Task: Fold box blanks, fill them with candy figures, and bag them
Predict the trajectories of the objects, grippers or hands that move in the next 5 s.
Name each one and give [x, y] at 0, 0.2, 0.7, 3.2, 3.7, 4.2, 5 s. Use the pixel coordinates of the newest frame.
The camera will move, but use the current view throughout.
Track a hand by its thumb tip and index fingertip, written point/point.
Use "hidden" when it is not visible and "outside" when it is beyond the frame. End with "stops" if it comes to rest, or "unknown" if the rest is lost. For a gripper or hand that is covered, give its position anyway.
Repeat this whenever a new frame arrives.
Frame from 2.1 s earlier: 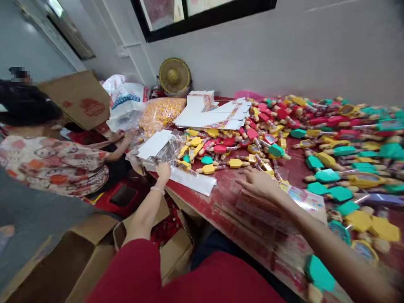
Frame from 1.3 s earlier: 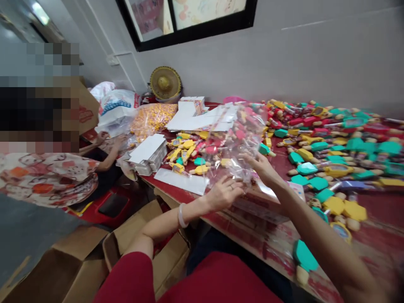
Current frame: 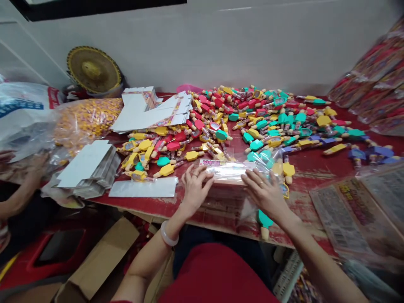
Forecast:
closed pink printed candy box: [227, 177] [226, 176] [228, 176] [227, 178] [227, 191] [228, 213] [210, 167]
clear plastic bag: [252, 183] [247, 187] [253, 179] [223, 178] [225, 185] [227, 198] [215, 189]
left hand: [212, 179]/[212, 176] [209, 183]/[198, 175] [199, 187]/[196, 190] unknown
right hand: [245, 188]/[238, 177] [258, 189]/[256, 179] [233, 187]/[225, 182] [245, 166]/[241, 166] unknown

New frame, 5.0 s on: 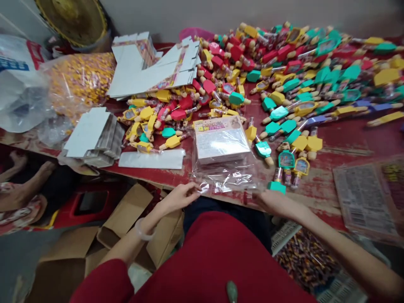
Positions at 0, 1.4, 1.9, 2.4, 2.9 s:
clear plastic bag: [224, 162] [219, 153] stops
left hand: [199, 193]/[200, 187] [189, 182]/[181, 189] [184, 177]/[180, 178] [182, 169]/[177, 163] [191, 177]/[200, 176]
right hand: [254, 194]/[253, 197] [281, 235]/[288, 245] [273, 218]/[270, 220] unknown

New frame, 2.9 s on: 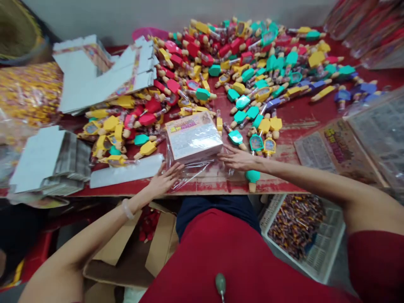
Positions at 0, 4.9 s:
left hand: [174, 180]/[183, 177] [191, 166]/[185, 165]

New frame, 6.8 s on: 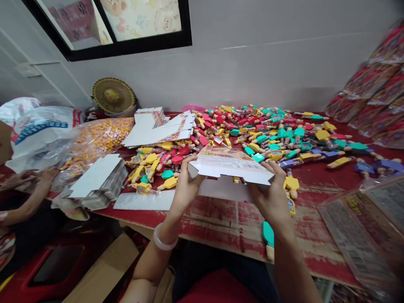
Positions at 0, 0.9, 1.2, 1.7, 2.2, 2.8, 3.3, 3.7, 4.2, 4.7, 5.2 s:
display box with tall open lid: [230, 170] [235, 179] [237, 175] [205, 154] [220, 156] [219, 153] [245, 147] [254, 140] stops
pink cardboard insert: [96, 175] [96, 175] [96, 175] [96, 175] [96, 175] [96, 175] [96, 175] [96, 175] [96, 176] [164, 159] [236, 202]
teal candy figure: [269, 233] [269, 233] [269, 233] [269, 233] [269, 233] [269, 233] [270, 227] [271, 222] [270, 214] [271, 209] [271, 209]
left hand: [205, 172]/[197, 157] [211, 180]/[203, 163] [212, 172]/[202, 157] [241, 212]/[245, 185] [228, 220]/[222, 202] [225, 222]/[222, 213] [233, 210]/[231, 199] [242, 203]/[241, 196] [116, 174]/[102, 172] [144, 173]/[146, 169] [230, 200]/[231, 205]
right hand: [248, 181]/[268, 160] [250, 190]/[260, 171] [253, 180]/[261, 167] [256, 192]/[254, 188] [234, 208]/[233, 198] [236, 209]/[235, 198] [258, 202]/[263, 194] [262, 225]/[269, 213] [264, 212]/[273, 203] [252, 207]/[258, 193] [244, 194]/[241, 196]

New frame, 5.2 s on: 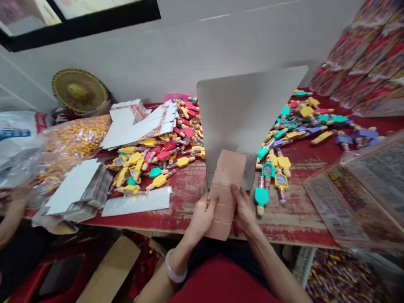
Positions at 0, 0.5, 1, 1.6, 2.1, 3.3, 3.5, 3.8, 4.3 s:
display box with tall open lid: [239, 126] [239, 126] [239, 126] [239, 126] [239, 127] [241, 123] [240, 124] [230, 127] [229, 130]
pink cardboard insert: [225, 194] [224, 216] [235, 187] [232, 179] [233, 180] [213, 183] [212, 183] [214, 179] [214, 179]
teal candy figure: [268, 171] [268, 171] [268, 171] [268, 171] [268, 171] [216, 171] [212, 167] stops
left hand: [218, 194]/[221, 196] [221, 214]/[217, 219] [221, 182]/[219, 178] [209, 176]/[208, 183] [218, 171]/[217, 164] [237, 188]/[236, 181] [238, 190]/[237, 184] [207, 164]/[201, 159] [211, 158]/[207, 163]
right hand: [232, 185]/[231, 187] [242, 193]/[250, 180] [262, 174]/[258, 177] [254, 177]/[269, 171] [247, 167]/[252, 165] [223, 176]/[220, 170] [221, 172]/[219, 170] [215, 172]/[210, 169] [262, 204]/[269, 195]

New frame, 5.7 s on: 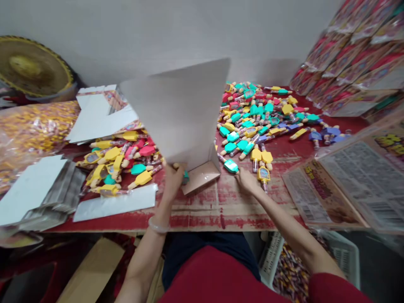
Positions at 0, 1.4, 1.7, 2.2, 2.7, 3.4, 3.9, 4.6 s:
display box with tall open lid: hidden [215, 124] [216, 120] [218, 123] [214, 127] [215, 125] [218, 121] [190, 127]
teal candy figure: hidden [199, 169] [200, 166] [200, 169] [200, 166] [198, 168] [199, 168] [189, 172]
teal candy figure: [231, 167] [199, 182] stops
yellow candy figure: [264, 175] [262, 172] [249, 162] [210, 164] stops
yellow candy figure: [267, 157] [267, 157] [267, 157] [267, 157] [272, 156] [231, 179] [210, 170] [199, 172]
right hand: [238, 174]/[239, 168] [257, 170]/[263, 170] [239, 167]/[244, 162] [205, 166]/[214, 163] [256, 155]/[262, 149] [247, 187]/[242, 181] [216, 169]/[213, 170] [247, 153]/[254, 147]

